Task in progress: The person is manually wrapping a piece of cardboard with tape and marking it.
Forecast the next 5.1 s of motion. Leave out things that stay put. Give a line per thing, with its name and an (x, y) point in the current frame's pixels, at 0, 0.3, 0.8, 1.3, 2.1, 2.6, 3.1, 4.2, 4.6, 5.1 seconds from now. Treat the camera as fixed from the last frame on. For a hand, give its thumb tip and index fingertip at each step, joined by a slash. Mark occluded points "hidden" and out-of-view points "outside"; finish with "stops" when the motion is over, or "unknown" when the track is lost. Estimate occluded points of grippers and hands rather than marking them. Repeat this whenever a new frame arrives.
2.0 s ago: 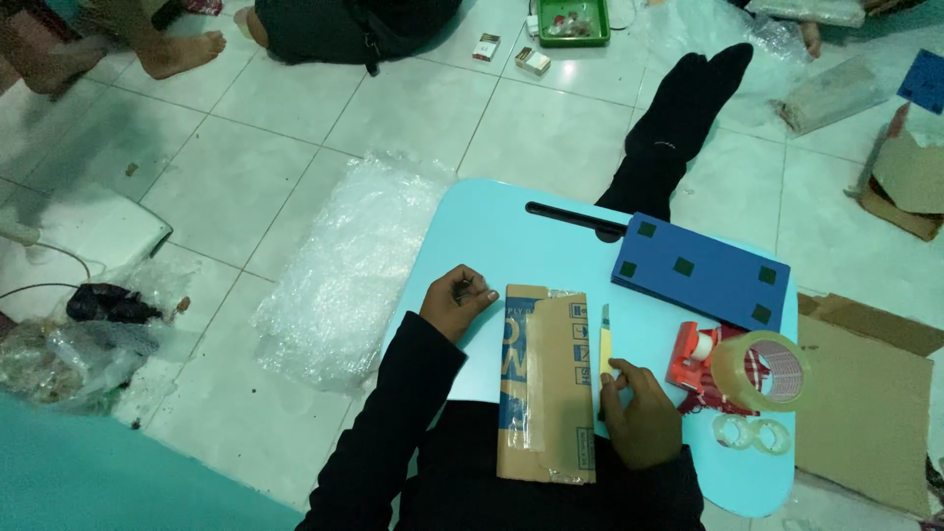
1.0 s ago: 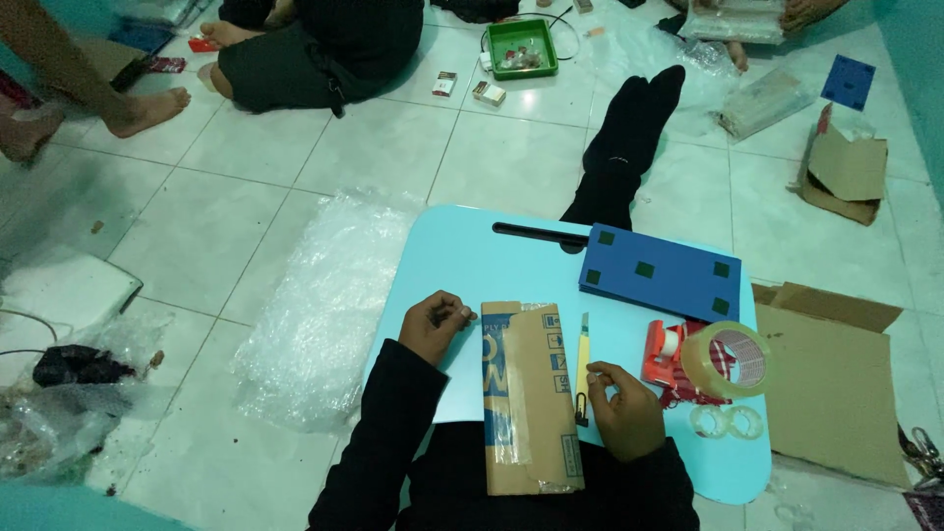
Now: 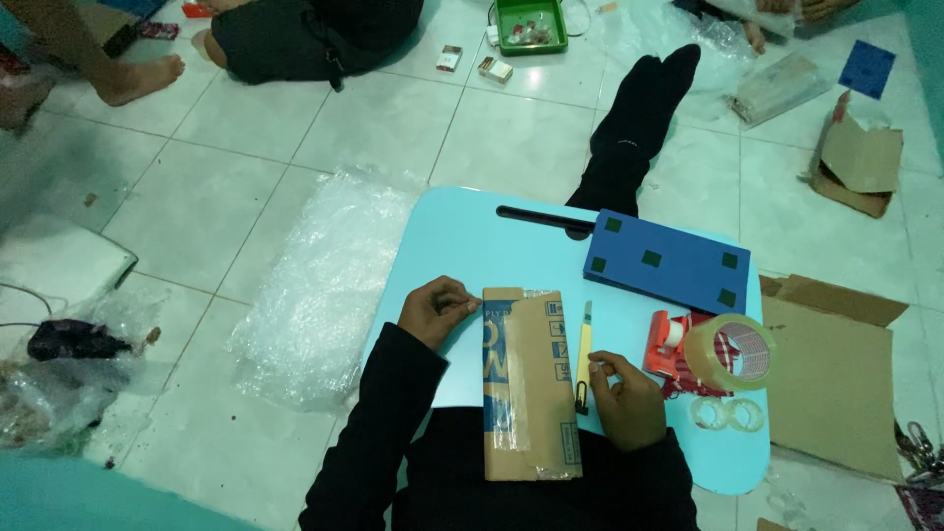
taped cardboard package with blue print: (529, 385) (529, 385) (529, 385) (529, 385) (510, 376) (482, 341) (495, 327) stops
left hand: (473, 306)/(469, 303) (467, 300)/(475, 294) (470, 309)/(475, 302) (463, 310)/(471, 307) (477, 349)/(471, 345) (439, 356)/(427, 351) (487, 390)/(476, 383) (508, 385)/(515, 378) (523, 393)/(531, 390) (545, 401)/(534, 408)
right hand: (593, 368)/(595, 358) (593, 369)/(594, 358) (591, 371)/(592, 360) (588, 371)/(590, 361) (505, 468)/(504, 411) (511, 432)/(497, 391) (558, 408)/(554, 373) (717, 349)/(746, 316) (603, 396)/(605, 382) (548, 409)/(545, 384)

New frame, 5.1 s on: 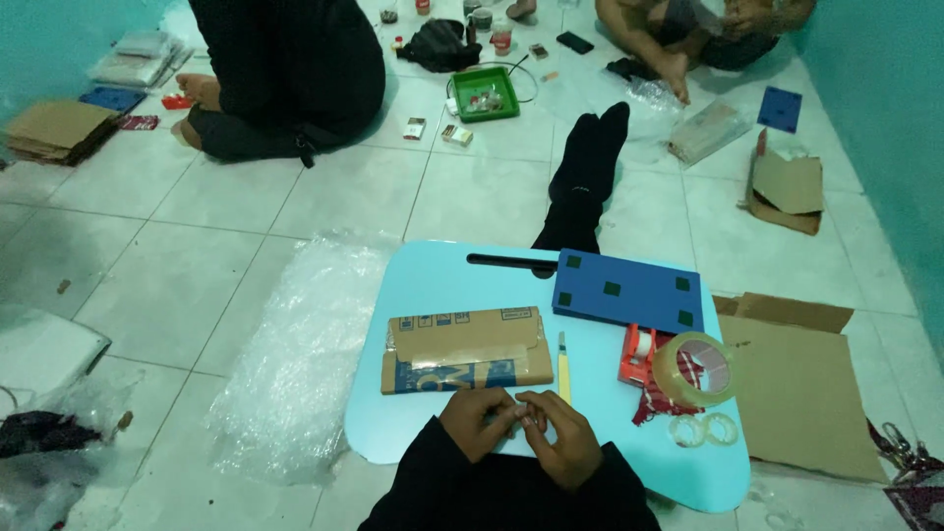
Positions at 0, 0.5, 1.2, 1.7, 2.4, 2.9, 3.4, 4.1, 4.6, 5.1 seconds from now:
left hand: (522, 411)/(513, 420) (525, 413)/(521, 418) (525, 415)/(523, 426) (522, 405)/(521, 413) (521, 411)/(519, 419) (520, 414)/(521, 419) (510, 417)/(499, 376) (498, 410)/(492, 370) (516, 414)/(508, 366) (484, 389)/(463, 342)
right hand: (526, 419)/(520, 395) (526, 420)/(523, 395) (527, 419)/(528, 411) (541, 400)/(548, 390) (541, 414)/(542, 412) (567, 397)/(570, 395) (561, 400)/(564, 382) (520, 399)/(525, 365) (519, 402)/(524, 373) (554, 421)/(562, 380)

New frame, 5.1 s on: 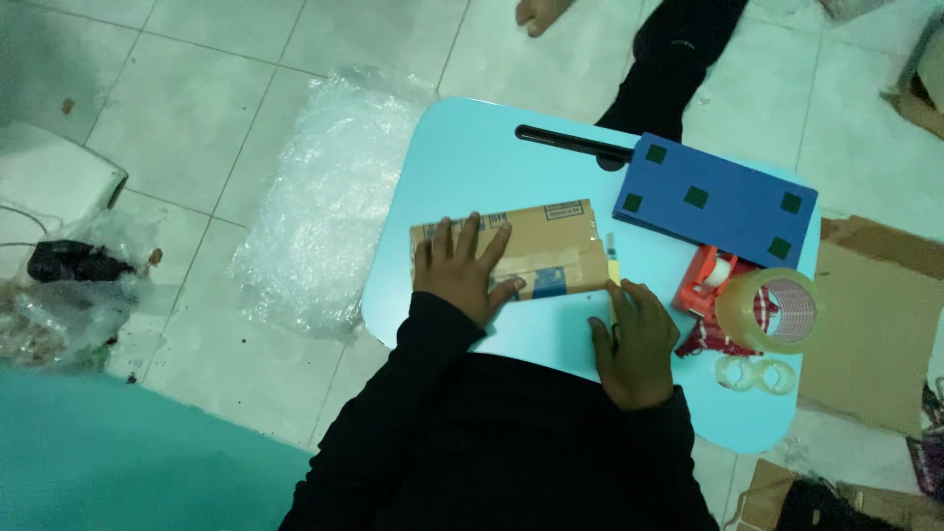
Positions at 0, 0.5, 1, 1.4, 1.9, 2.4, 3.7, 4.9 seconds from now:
taped cardboard package with blue print: (509, 254) (508, 296) (539, 290) (546, 292) (550, 293) (549, 291) (553, 311) (510, 278)
yellow utility knife: (614, 271) (619, 279) (627, 270) (637, 265) (648, 278) (640, 288) stops
left hand: (522, 284)/(504, 227) (493, 315)/(450, 264) (524, 308)/(520, 263) (540, 313)/(523, 266) (577, 296)/(570, 236) (589, 280)/(577, 225) (502, 388)/(542, 326) (434, 262)/(435, 268)
right hand: (595, 324)/(613, 284) (600, 322)/(615, 287) (585, 325)/(592, 293) (594, 319)/(600, 282) (605, 322)/(616, 296) (600, 319)/(610, 293) (578, 420)/(575, 364) (604, 312)/(609, 287)

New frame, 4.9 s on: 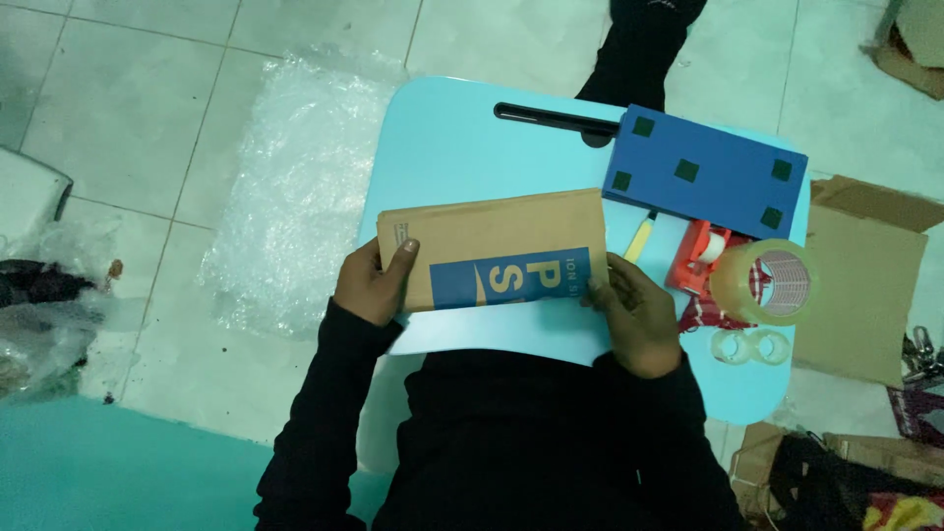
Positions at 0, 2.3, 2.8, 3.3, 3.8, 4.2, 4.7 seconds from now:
taped cardboard package with blue print: (493, 251) (486, 279) (486, 274) (482, 309) (506, 303) (525, 303) (514, 321)

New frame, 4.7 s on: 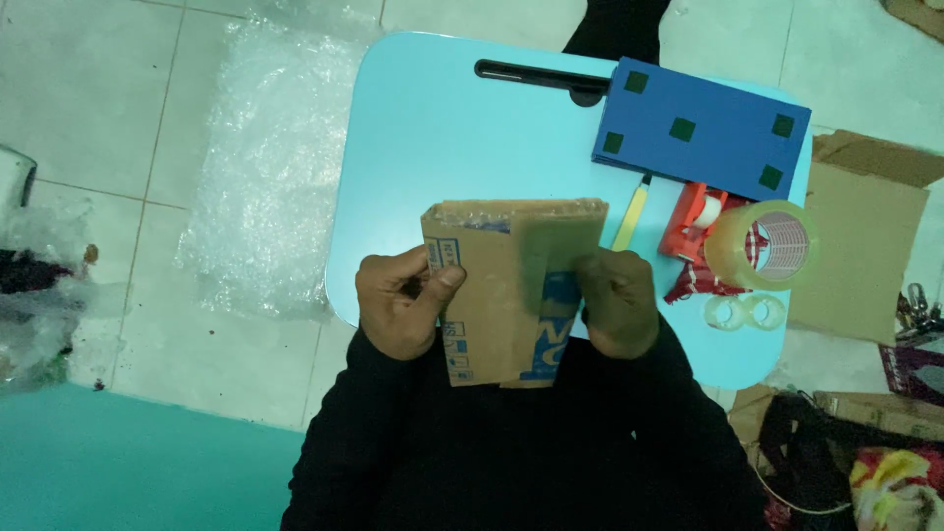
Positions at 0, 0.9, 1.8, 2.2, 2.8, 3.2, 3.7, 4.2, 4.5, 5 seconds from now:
taped cardboard package with blue print: (510, 291) (493, 262) (474, 231) (461, 213) (445, 238) (449, 233) (475, 260) (499, 250) stops
yellow utility knife: (628, 223) (620, 237) (596, 241) stops
left hand: (455, 261)/(465, 247) (496, 269)/(491, 217) (524, 283)/(493, 211) (501, 230)/(478, 183) (467, 250)/(432, 201) (476, 245)/(429, 201) (467, 254)/(408, 248) (484, 276)/(466, 220) (486, 277)/(475, 233) (508, 359)/(492, 307)
right hand: (588, 259)/(573, 286) (592, 278)/(617, 237) (588, 288)/(608, 246) (575, 302)/(604, 258) (522, 325)/(540, 277) (570, 316)/(580, 279) (520, 321)/(524, 271) (517, 315)/(507, 280) stops

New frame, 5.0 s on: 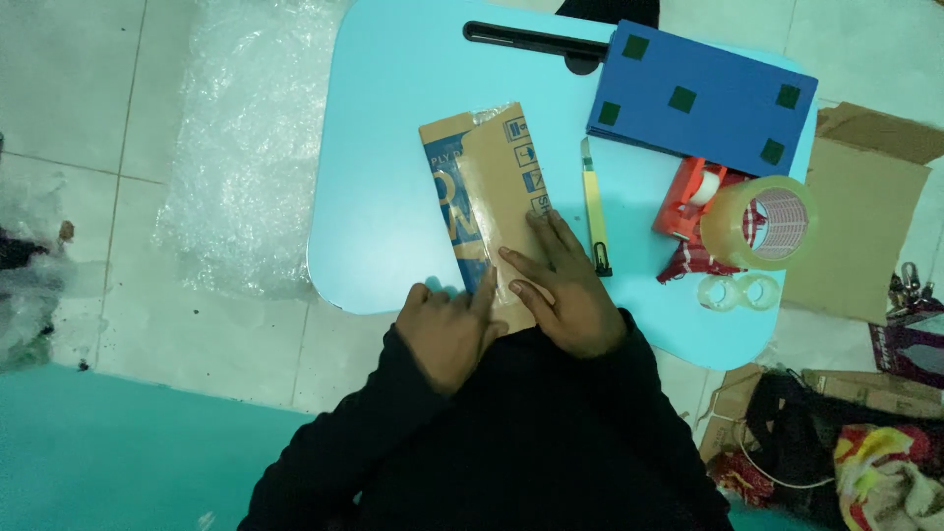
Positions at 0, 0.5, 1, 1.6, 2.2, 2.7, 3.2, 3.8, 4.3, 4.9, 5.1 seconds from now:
taped cardboard package with blue print: (493, 218) (487, 204) (468, 231) (442, 190) (472, 196) stops
large roll of clear packing tape: (760, 223) (760, 223) (760, 223) (760, 223) (774, 225) (794, 236) (768, 230) (765, 218) (767, 219) (781, 223) (784, 228)
red and white patterned sticker sheets: (695, 258) (695, 258) (695, 258) (695, 258) (703, 254) (714, 276) (539, 263) (545, 206) (549, 164) hidden hidden
left hand: (503, 331)/(487, 279) (489, 274)/(498, 207) (489, 276)/(466, 217) (475, 227)/(422, 174) (666, 300)/(697, 272) (685, 307)/(698, 286) (531, 266)/(534, 250) (591, 172)/(573, 136) (596, 175)/(583, 139) (601, 167)/(585, 132) (596, 166)/(580, 132)
right hand: (514, 287)/(503, 250) (559, 308)/(558, 288) (508, 282)/(546, 227) (617, 304)/(649, 255) (731, 279)/(780, 246) (761, 286)/(787, 268) (731, 282)/(760, 256) (738, 271)/(763, 242) (745, 272)/(766, 242) (745, 275)/(772, 254) (744, 277)/(768, 256)

